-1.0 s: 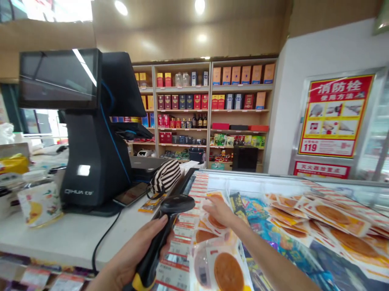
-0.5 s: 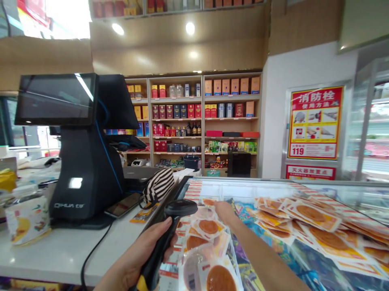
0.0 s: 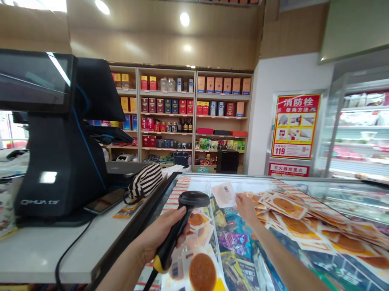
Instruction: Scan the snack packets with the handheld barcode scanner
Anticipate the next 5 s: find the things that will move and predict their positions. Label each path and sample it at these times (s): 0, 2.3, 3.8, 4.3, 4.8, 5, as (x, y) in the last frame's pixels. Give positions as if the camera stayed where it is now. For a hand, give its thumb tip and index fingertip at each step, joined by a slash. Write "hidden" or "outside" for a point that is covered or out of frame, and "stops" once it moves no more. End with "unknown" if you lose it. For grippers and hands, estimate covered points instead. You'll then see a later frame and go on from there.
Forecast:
black handheld barcode scanner: (181, 221) (169, 229) (165, 225) (154, 227) (152, 225) (159, 225)
round orange snack packet: hidden hidden (195, 207) (192, 207) (195, 210) (203, 204)
left hand: (185, 207)/(187, 222) (174, 215)/(175, 231) (170, 210)/(173, 223) (161, 214)/(163, 224) (159, 213)/(159, 227) (166, 213)/(165, 227)
right hand: (238, 198)/(233, 199) (227, 204)/(222, 203) (212, 215)/(209, 205) (192, 212)/(201, 203) (198, 205)/(201, 204) (211, 197)/(212, 201)

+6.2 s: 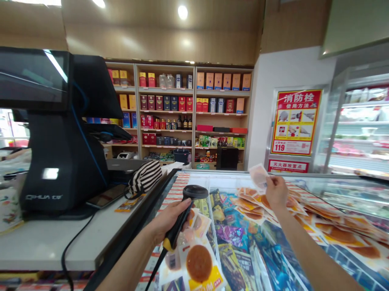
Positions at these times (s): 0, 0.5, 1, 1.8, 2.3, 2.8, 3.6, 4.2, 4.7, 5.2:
black handheld barcode scanner: (185, 211) (176, 204) (166, 203) (178, 217) (171, 211) (166, 209) (167, 209) (169, 211) (173, 215) (171, 212)
round orange snack packet: (260, 178) (266, 197) hidden hidden hidden hidden hidden hidden hidden hidden
round orange snack packet: (191, 217) (191, 217) (181, 213) (228, 188) (233, 189) (231, 197) (230, 197) (230, 197) hidden hidden
round orange snack packet: (199, 263) (199, 263) (199, 263) (199, 263) (199, 263) (199, 263) (198, 221) (195, 223) hidden hidden
round orange snack packet: (174, 257) (174, 257) (174, 257) (174, 257) (174, 257) (174, 257) (179, 215) (182, 211) stops
left hand: (190, 199)/(192, 211) (180, 190)/(182, 200) (169, 191)/(173, 199) (179, 208)/(187, 216) (173, 200)/(177, 210) (168, 198)/(171, 207) (169, 199)/(173, 209) (172, 201)/(175, 214) (175, 205)/(183, 211) (172, 203)/(177, 214)
right hand: (269, 178)/(268, 178) (263, 193)/(264, 191) (188, 215)/(185, 214) (237, 190)/(237, 192) (238, 189)/(237, 185) (232, 201)/(231, 195) (195, 227)/(199, 203) (193, 239)/(192, 217) unknown

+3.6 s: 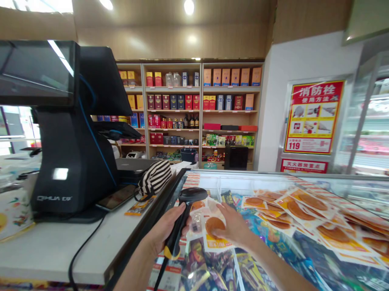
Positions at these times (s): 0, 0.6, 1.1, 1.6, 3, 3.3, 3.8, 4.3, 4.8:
black handheld barcode scanner: (183, 216) (186, 219) (192, 224) (189, 220) (172, 216) (184, 219) (195, 223) (195, 224) (183, 218)
round orange snack packet: (198, 224) (208, 224) (208, 224) (208, 224) (213, 220) (245, 199) (250, 196) (248, 195) (263, 195)
left hand: (185, 204)/(190, 215) (189, 207)/(193, 222) (193, 211)/(201, 219) (190, 209)/(195, 222) (176, 204)/(181, 216) (188, 207)/(190, 222) (197, 212)/(200, 224) (199, 213)/(202, 225) (188, 207)/(190, 220)
right hand: (214, 236)/(215, 207) (212, 250)/(209, 224) unknown

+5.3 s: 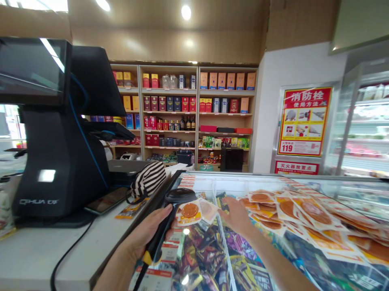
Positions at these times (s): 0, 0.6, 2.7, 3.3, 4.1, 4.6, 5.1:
black handheld barcode scanner: (168, 218) (167, 218) (162, 217) (138, 234) (177, 232) (189, 225) (213, 215)
round orange snack packet: (208, 210) (208, 209) (255, 198) hidden hidden hidden hidden
round orange snack packet: (190, 212) (190, 212) (190, 212) (186, 217) (229, 192) (251, 180) (272, 198)
left hand: (172, 206)/(175, 219) (172, 206)/(174, 220) (166, 201)/(170, 215) (148, 213)/(149, 230) (183, 216)/(186, 230) (195, 209)/(198, 224) (219, 200)/(220, 211)
right hand: (227, 206)/(228, 199) (211, 219)/(215, 208) (255, 197)/(253, 190) (199, 221)/(194, 223) (241, 196)/(238, 197) (260, 189)/(257, 188) (283, 204)/(277, 197)

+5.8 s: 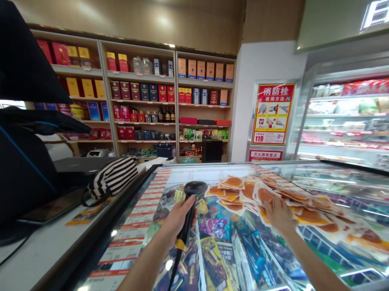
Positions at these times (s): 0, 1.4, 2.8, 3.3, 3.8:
black handheld barcode scanner: (190, 210) (240, 193) (222, 211) (253, 194) (263, 196)
round orange snack packet: (215, 192) (209, 188) (167, 191) (132, 201) (154, 192)
left hand: (194, 195)/(195, 207) (209, 198)/(209, 185) (163, 197)/(163, 194) (131, 203)/(126, 199) (144, 196)/(146, 193)
right hand: (268, 201)/(275, 195) (240, 181)/(232, 185) (220, 197)/(214, 202) (250, 184)/(246, 187) (259, 188)/(256, 190)

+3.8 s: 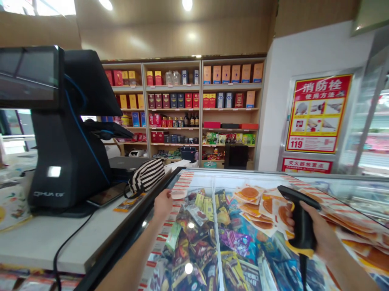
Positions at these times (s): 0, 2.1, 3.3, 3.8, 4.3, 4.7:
black handheld barcode scanner: (301, 218) (285, 222) (250, 231) (240, 222) (185, 210) (173, 216)
round orange snack packet: (177, 194) (179, 202) hidden hidden hidden hidden
round orange snack packet: hidden (227, 196) (178, 196) (172, 204) stops
left hand: (170, 197)/(171, 193) (225, 202)/(226, 201) (176, 199)/(176, 197) (176, 210)/(177, 204) (183, 200)/(192, 203) (177, 212)/(177, 217)
right hand: (295, 206)/(291, 208) (281, 207)/(272, 211) (246, 213)/(242, 226) (237, 207)/(233, 216) (185, 198)/(183, 201) (229, 215)/(236, 205)

